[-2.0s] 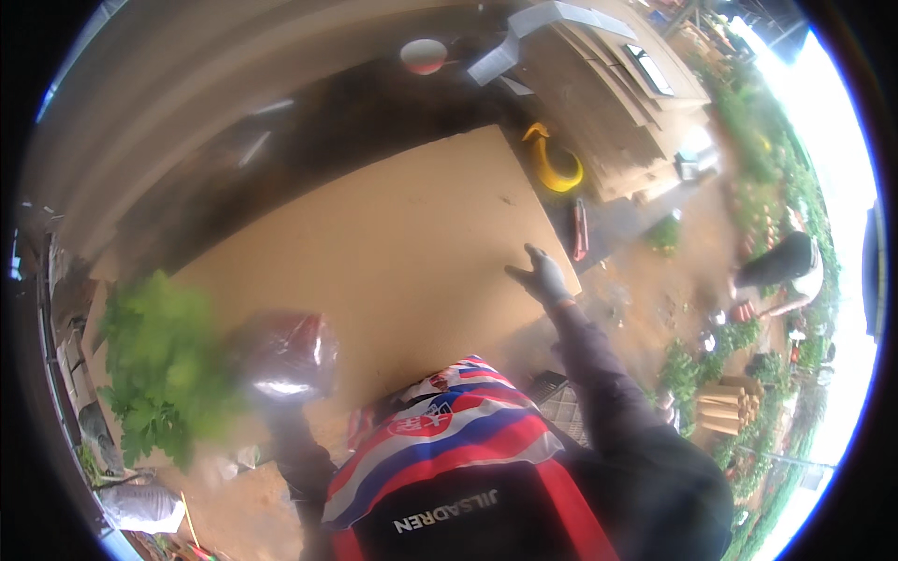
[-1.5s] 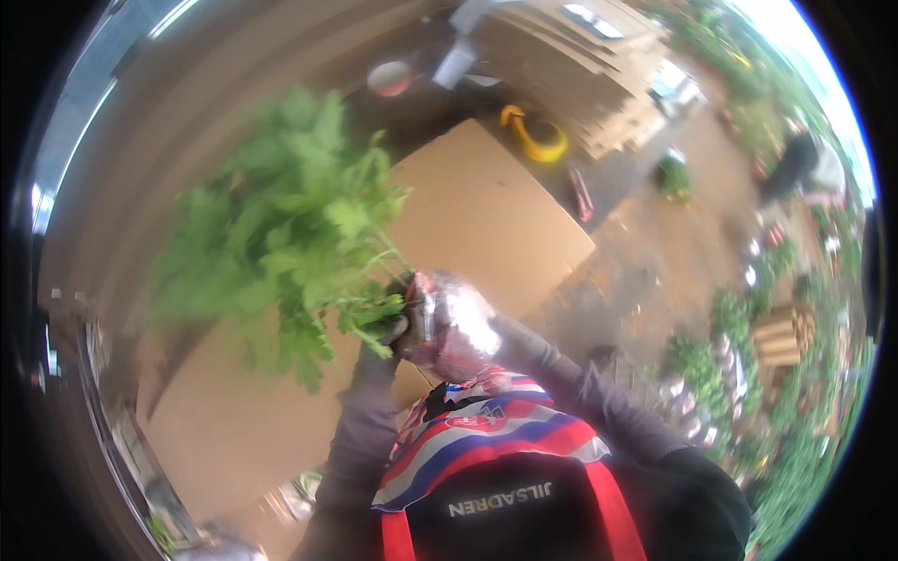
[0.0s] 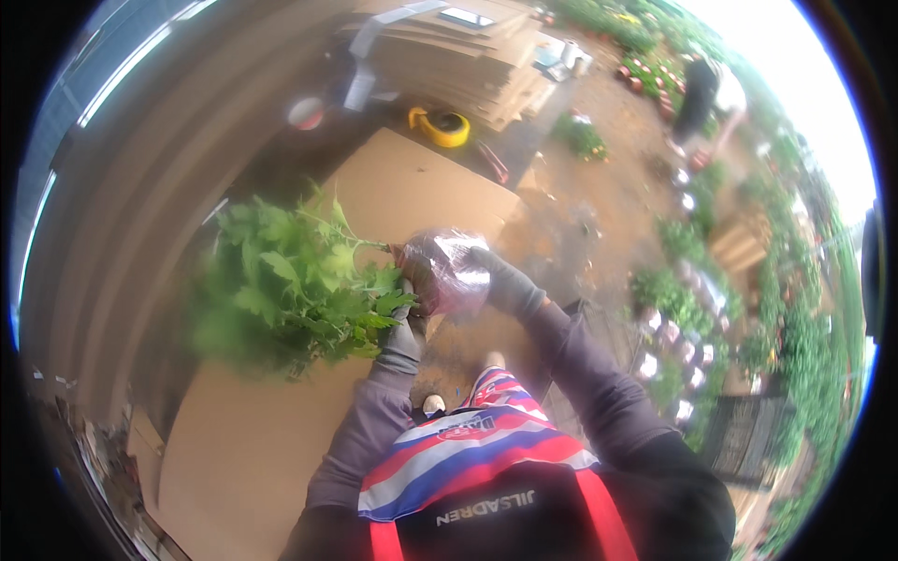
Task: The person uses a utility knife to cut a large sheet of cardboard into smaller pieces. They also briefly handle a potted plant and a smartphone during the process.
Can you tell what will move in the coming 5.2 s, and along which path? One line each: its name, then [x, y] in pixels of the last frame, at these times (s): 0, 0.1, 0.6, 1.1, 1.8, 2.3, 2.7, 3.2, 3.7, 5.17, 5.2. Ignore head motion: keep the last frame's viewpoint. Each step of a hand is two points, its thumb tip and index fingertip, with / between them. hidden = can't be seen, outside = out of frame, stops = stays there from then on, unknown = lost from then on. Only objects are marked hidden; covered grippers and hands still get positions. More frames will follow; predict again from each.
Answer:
leafy potted plant in plastic-wrapped pot: [334, 285] [335, 277] [408, 217] [407, 215] [399, 217] [402, 216] [362, 201] [412, 173] [589, 315] [637, 410] [636, 410]
left hand: [410, 295]/[404, 282] [413, 277]/[407, 266] [439, 206]/[433, 203] [435, 209]/[430, 214] [445, 180]/[438, 186] [461, 180]/[453, 183] [435, 192]/[427, 194] [432, 227]/[432, 226] [536, 347]/[534, 342] [616, 410]/[614, 403] [615, 410]/[613, 403]
right hand: [469, 253]/[449, 254] [462, 226]/[444, 229] [455, 125]/[434, 139] [444, 137]/[429, 153] [435, 134]/[428, 150] [455, 131]/[442, 142] [489, 169]/[473, 176] [471, 269]/[476, 242] [553, 444]/[573, 403] [600, 449]/[593, 446] [600, 449]/[594, 446]

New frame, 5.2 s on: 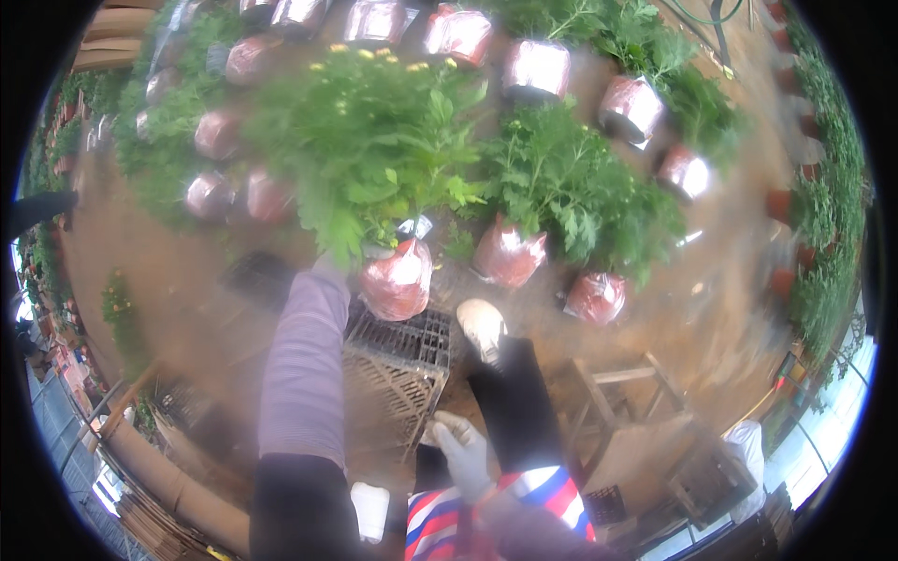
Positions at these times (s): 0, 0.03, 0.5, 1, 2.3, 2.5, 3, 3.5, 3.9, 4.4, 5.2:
leafy potted plant in plastic-wrapped pot: [376, 175] [378, 175] [402, 174] [343, 199] hidden hidden hidden hidden hidden hidden hidden
red utility knife: [207, 528] [207, 528] [207, 528] [207, 528] [207, 528] [207, 528] [207, 528] [207, 528] [207, 528] [211, 526] outside
large cardboard sheets: outside outside outside outside outside outside outside [364, 550] outside [366, 556] outside
left hand: [383, 232]/[375, 223] [385, 230]/[376, 221] [388, 227]/[377, 216] [364, 353]/[344, 333] outside outside outside outside outside outside outside
right hand: [435, 429]/[436, 416] [434, 429]/[435, 416] [435, 433]/[435, 422] [434, 438]/[432, 437] outside/[234, 559] [227, 557]/[226, 547] [238, 546]/[236, 537] [236, 560]/[236, 549] outside/[246, 560] [213, 532]/[202, 524] outside

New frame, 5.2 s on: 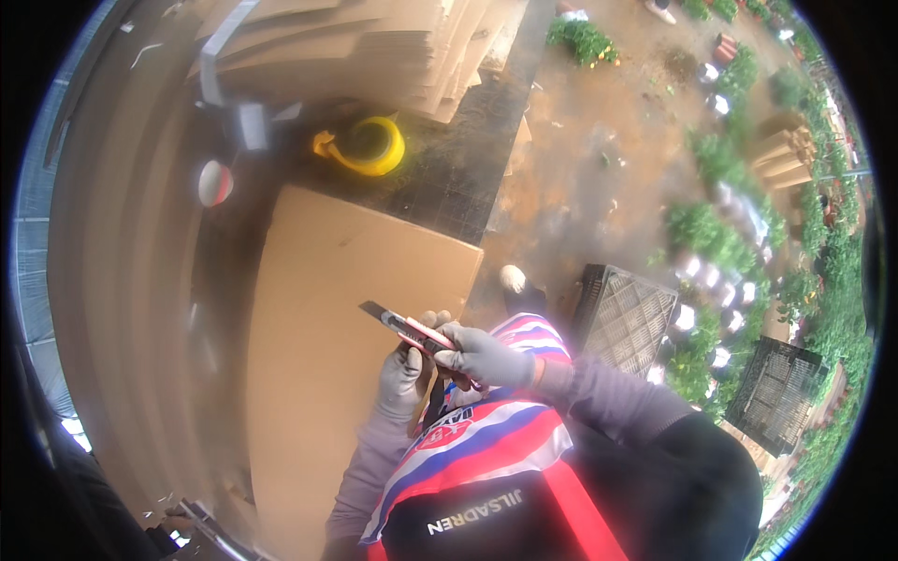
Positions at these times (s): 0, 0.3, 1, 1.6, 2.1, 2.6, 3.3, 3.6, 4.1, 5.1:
red utility knife: [418, 337] [466, 284] [405, 262] [338, 362] [342, 353] [339, 358] [299, 361] [308, 359] [294, 368] [269, 365]
left hand: [422, 352]/[436, 318] [483, 303]/[487, 284] [464, 340]/[471, 333] [295, 416]/[277, 411] [282, 387]/[262, 386] [280, 386]/[260, 385] [287, 384]/[263, 382] [292, 384]/[274, 378] [304, 386]/[280, 377] [288, 387]/[268, 381]
right hand: [439, 357]/[433, 353] [499, 310]/[487, 303] [428, 276]/[430, 271] [338, 365]/[344, 365] [334, 353]/[342, 346] [336, 357]/[333, 349] [290, 359]/[293, 354] [299, 357]/[303, 353] [291, 371]/[290, 361] [270, 369]/[274, 360]

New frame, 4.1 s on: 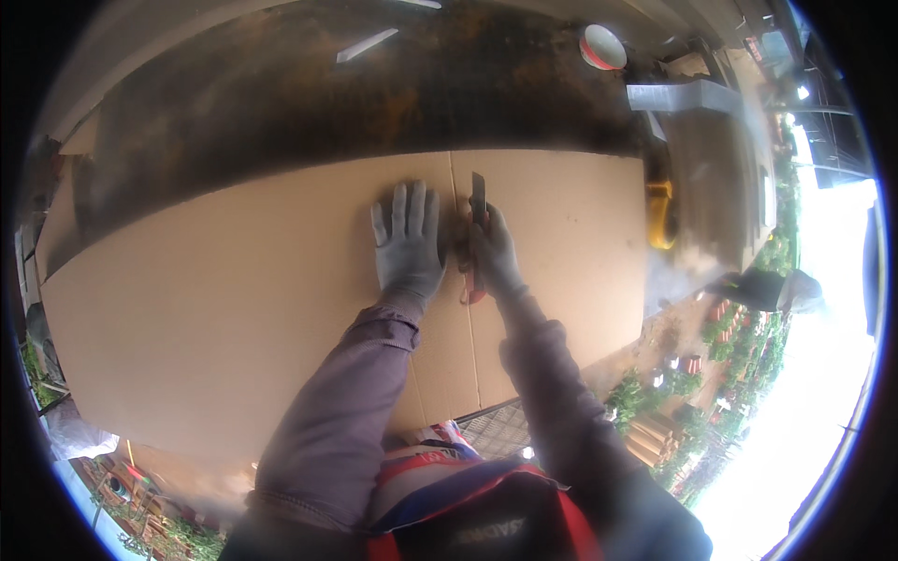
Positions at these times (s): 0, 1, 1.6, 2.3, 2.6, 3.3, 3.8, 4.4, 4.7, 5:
red utility knife: [477, 224] [460, 181] [458, 180] [457, 187] [463, 205] [478, 367] [527, 392] [524, 276] [465, 187] [458, 180]
smaller square cardboard pieces: hidden hidden hidden hidden hidden hidden [556, 281] [582, 258] stops
left hand: [435, 238]/[428, 195] [446, 225]/[436, 189] [448, 225]/[437, 187] [449, 230]/[434, 193] [448, 230]/[437, 194] [442, 214]/[431, 180] [442, 213]/[435, 180] [443, 222]/[432, 188] stops
right hand: [472, 222]/[469, 207] [457, 186]/[467, 185] [457, 189]/[468, 183] [450, 202]/[455, 179] [462, 228]/[468, 214] [480, 389]/[486, 379] [518, 406]/[531, 400] [501, 279]/[517, 277] [466, 200]/[474, 203] [458, 188]/[467, 192]

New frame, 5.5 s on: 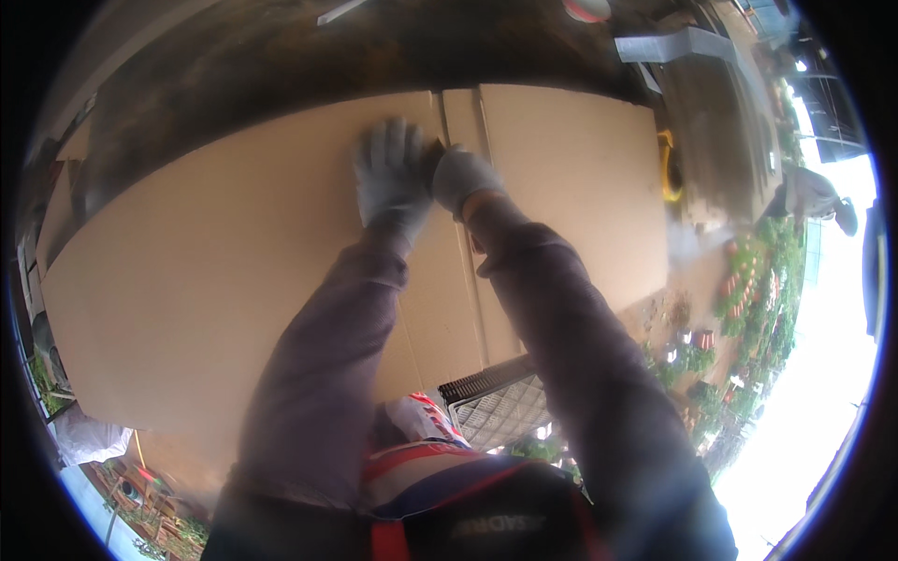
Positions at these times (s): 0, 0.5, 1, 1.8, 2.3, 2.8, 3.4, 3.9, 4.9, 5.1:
red utility knife: [443, 154] [479, 351] [493, 255] [450, 103] [455, 101] [436, 111] [506, 222] [432, 109] [438, 172] [449, 201]
smaller square cardboard pieces: [582, 196] [582, 196] [573, 214] [581, 184] [583, 184] [587, 185] [586, 189] [598, 204] stops
left hand: [430, 162]/[416, 129] [421, 151]/[411, 121] [418, 155]/[406, 123] [415, 150]/[402, 116] [418, 155]/[400, 118] [420, 153]/[404, 119] [421, 157]/[407, 119] [421, 151]/[405, 117] [416, 152]/[400, 119] [413, 146]/[401, 111]
right hand: [448, 172]/[453, 167] [485, 367]/[489, 361] [473, 282]/[503, 269] [435, 124]/[458, 119] [442, 124]/[466, 110] [438, 117]/[449, 120] [485, 235]/[510, 228] [432, 115]/[445, 120] [440, 187]/[449, 179] [458, 219]/[466, 208]

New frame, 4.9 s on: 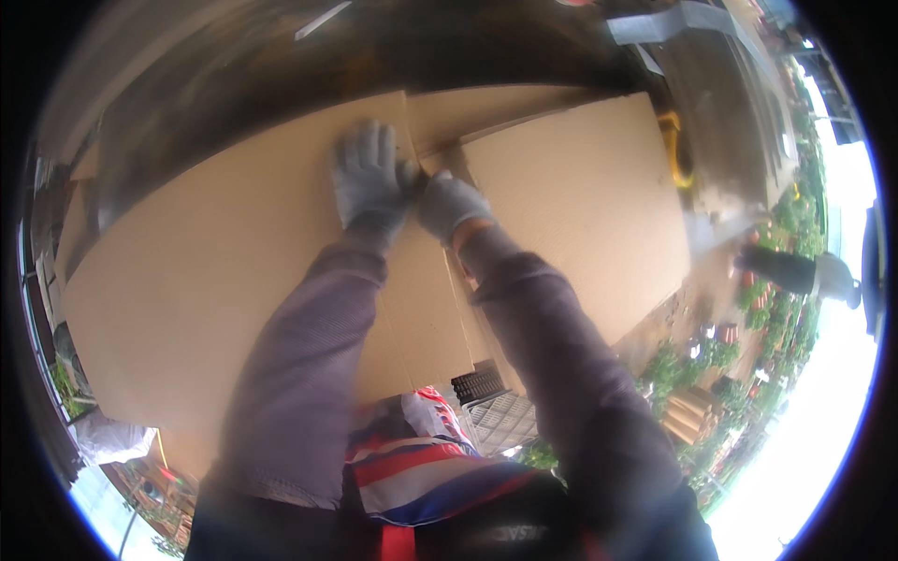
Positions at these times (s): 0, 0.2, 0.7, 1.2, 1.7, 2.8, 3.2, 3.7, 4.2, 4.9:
red utility knife: [425, 182] [438, 211] [512, 282] [575, 347] [450, 111] [419, 131] [457, 266] [516, 403] [526, 328] [440, 130]
left hand: [405, 163]/[386, 132] [401, 158]/[385, 124] [394, 154]/[381, 122] [392, 162]/[379, 129] [404, 166]/[391, 136] [412, 169]/[395, 139] [408, 157]/[394, 128] [398, 144]/[384, 117] [389, 149]/[377, 121] [398, 166]/[383, 131]
right hand: [427, 198]/[438, 188] [447, 229]/[457, 217] [553, 377]/[548, 376] [557, 344]/[553, 343] [445, 126]/[456, 127] [426, 161]/[431, 159] [468, 286]/[469, 282] [504, 411]/[498, 402] [519, 344]/[523, 334] [438, 149]/[449, 156]

